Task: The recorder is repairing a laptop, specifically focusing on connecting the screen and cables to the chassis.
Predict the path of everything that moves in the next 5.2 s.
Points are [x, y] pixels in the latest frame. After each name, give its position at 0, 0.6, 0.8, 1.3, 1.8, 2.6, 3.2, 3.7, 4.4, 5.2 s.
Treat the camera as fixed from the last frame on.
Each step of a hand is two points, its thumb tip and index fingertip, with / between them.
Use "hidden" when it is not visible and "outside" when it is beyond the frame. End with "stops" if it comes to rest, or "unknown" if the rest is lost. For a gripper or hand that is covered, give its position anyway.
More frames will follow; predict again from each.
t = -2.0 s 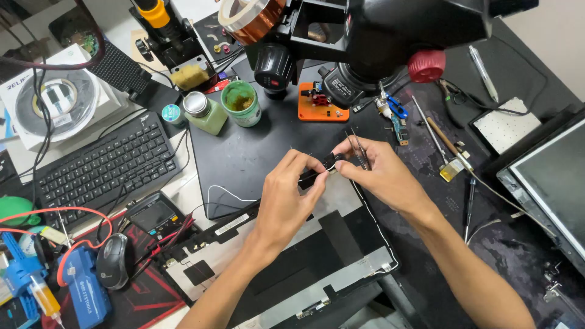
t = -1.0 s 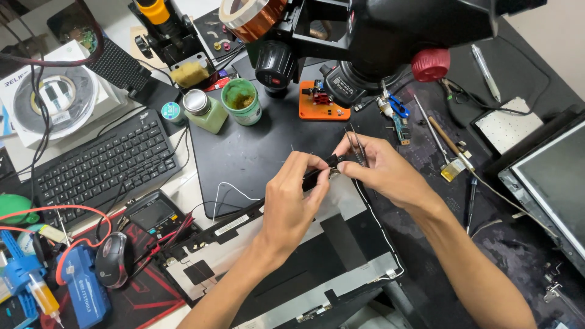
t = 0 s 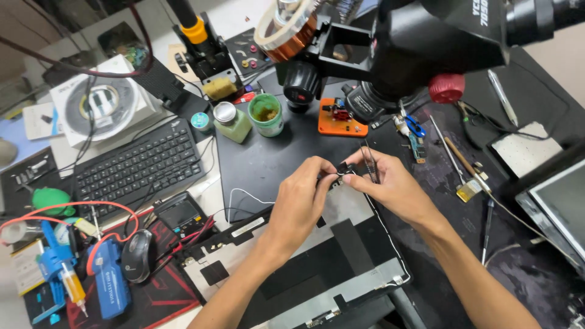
black laptop lid with silver foil: [300, 260] [298, 264] [297, 264] [295, 262] [296, 261] [297, 261] [304, 254] [303, 254] [319, 243] [349, 225]
black tweezers: [370, 164] [364, 160] [361, 158] [361, 162] [362, 162] [361, 159] [371, 157] [370, 153] [402, 153] [430, 182]
thin white antenna wire: [247, 193] [243, 189] [244, 188] [244, 186] [243, 185] [244, 183] [304, 164] [299, 168] [293, 163] [251, 218]
left hand: [334, 176]/[329, 172] [335, 175]/[329, 170] [333, 175]/[330, 169] [322, 180]/[340, 159] [335, 169]/[329, 164] [332, 166]/[326, 165] [300, 166]/[301, 164] [297, 186]/[298, 173] [299, 182]/[303, 175] [267, 220]/[267, 212]
right hand: [344, 179]/[344, 171] [342, 173]/[342, 168] [342, 172]/[343, 168] [338, 172]/[339, 170] [340, 173]/[342, 170] [342, 174]/[342, 168] [350, 172]/[352, 163] [350, 168]/[351, 161] [377, 165]/[371, 154] [405, 191]/[402, 184]

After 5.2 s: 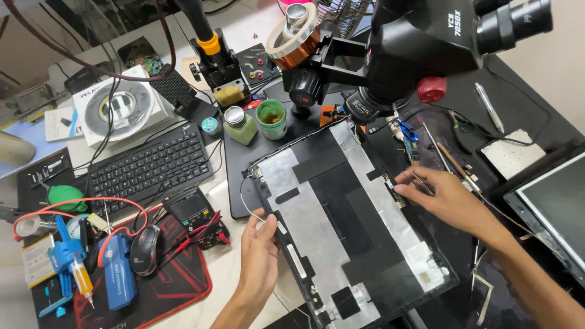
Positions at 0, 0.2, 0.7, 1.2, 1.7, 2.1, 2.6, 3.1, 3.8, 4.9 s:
black laptop lid with silver foil: [347, 224] [343, 218] [352, 213] [347, 203] [347, 199] [344, 197] [344, 191] [347, 187] stops
black tweezers: [421, 183] [408, 165] [377, 151] [366, 147] [355, 144] [355, 153] [358, 149] [354, 179] [364, 185] [364, 185]
thin white antenna wire: [256, 217] [275, 245] [311, 289] stops
left hand: [272, 216]/[271, 210] [278, 236]/[275, 228] [311, 263]/[310, 263] [310, 256]/[319, 259] [310, 259]/[313, 256] [305, 249]/[311, 251] [303, 248]/[311, 245] [285, 248]/[287, 234] [502, 257]/[487, 246] [463, 268]/[467, 254]
right hand: [399, 192]/[397, 187] [385, 175]/[387, 172] [362, 165]/[371, 154] [354, 157]/[361, 147] [347, 152]/[356, 141] [350, 161]/[353, 153] [355, 159]/[361, 145] [382, 197]/[372, 171] outside [536, 229]/[542, 223]

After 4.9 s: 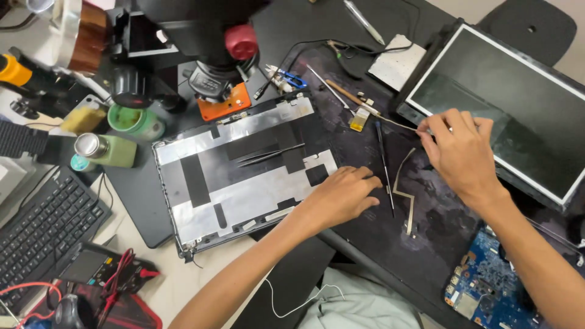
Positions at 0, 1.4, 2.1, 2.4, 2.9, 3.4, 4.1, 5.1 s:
black laptop lid with silver foil: [245, 172] [245, 172] [245, 172] [245, 172] [245, 172] [236, 182] stops
black tweezers: [269, 154] [269, 154] [269, 154] [269, 154] [269, 154] [269, 154] [269, 154] [323, 123]
grey display cable with yellow connector: [407, 128] [264, 187] [244, 220] [249, 222] [247, 223] [248, 219] [259, 222] [251, 222]
left hand: [375, 204]/[376, 187] [183, 169]/[191, 135] [180, 172]/[180, 145] [193, 165]/[191, 160] [182, 147]/[191, 131] [187, 146]/[193, 147] [192, 155]/[197, 162] [195, 150]/[197, 151]
right hand: [422, 138]/[424, 130] [246, 255]/[239, 241] [222, 169]/[222, 156] [230, 144]/[231, 138] [231, 130]/[230, 124] [223, 143]/[217, 114] [223, 161]/[215, 127] [345, 135]/[349, 122]

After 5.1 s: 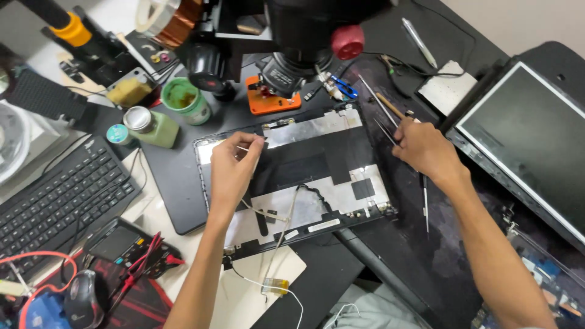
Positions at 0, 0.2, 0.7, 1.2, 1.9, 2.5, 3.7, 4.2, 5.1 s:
black laptop lid with silver foil: [294, 178] [294, 178] [290, 189] [292, 197] [288, 186] [285, 191] stops
black tweezers: [388, 134] [385, 139] [371, 164] stops
grey display cable with yellow connector: [288, 220] [285, 222] [286, 229] [275, 242] [279, 246] [279, 248] [278, 255] stops
left hand: [259, 140]/[258, 142] [255, 141]/[255, 142] [256, 153]/[254, 154] [259, 155]/[258, 155] [254, 157]/[252, 150] [245, 162]/[244, 151] [268, 159]/[265, 155] [268, 158]/[263, 156] [252, 157]/[250, 151]
right hand: [399, 150]/[404, 137] [377, 128]/[387, 112] [279, 157]/[275, 122] [280, 156]/[285, 131] [281, 157]/[280, 131] [280, 162]/[277, 137] [279, 158]/[280, 147] [277, 155]/[279, 148] [279, 156]/[274, 136]

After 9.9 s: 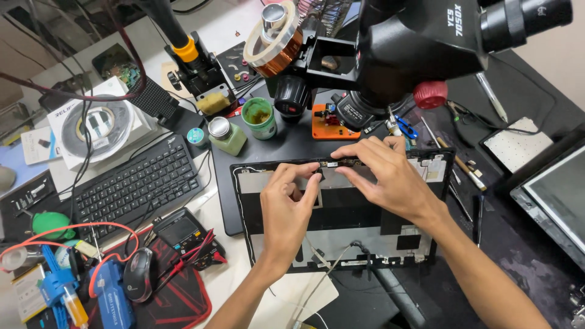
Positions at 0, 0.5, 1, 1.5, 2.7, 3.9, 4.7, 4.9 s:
left hand: [317, 176]/[316, 165] [316, 177]/[316, 166] [314, 177]/[315, 166] [311, 176]/[300, 153] [308, 173]/[306, 166] [307, 180]/[306, 167] [303, 181]/[306, 162] [303, 180]/[306, 161]
right hand: [340, 175]/[339, 159] [338, 176]/[336, 161] [338, 176]/[337, 162] [337, 179]/[332, 164] [336, 181]/[330, 166] [337, 180]/[322, 170] [334, 178]/[312, 180] [333, 177]/[311, 180]

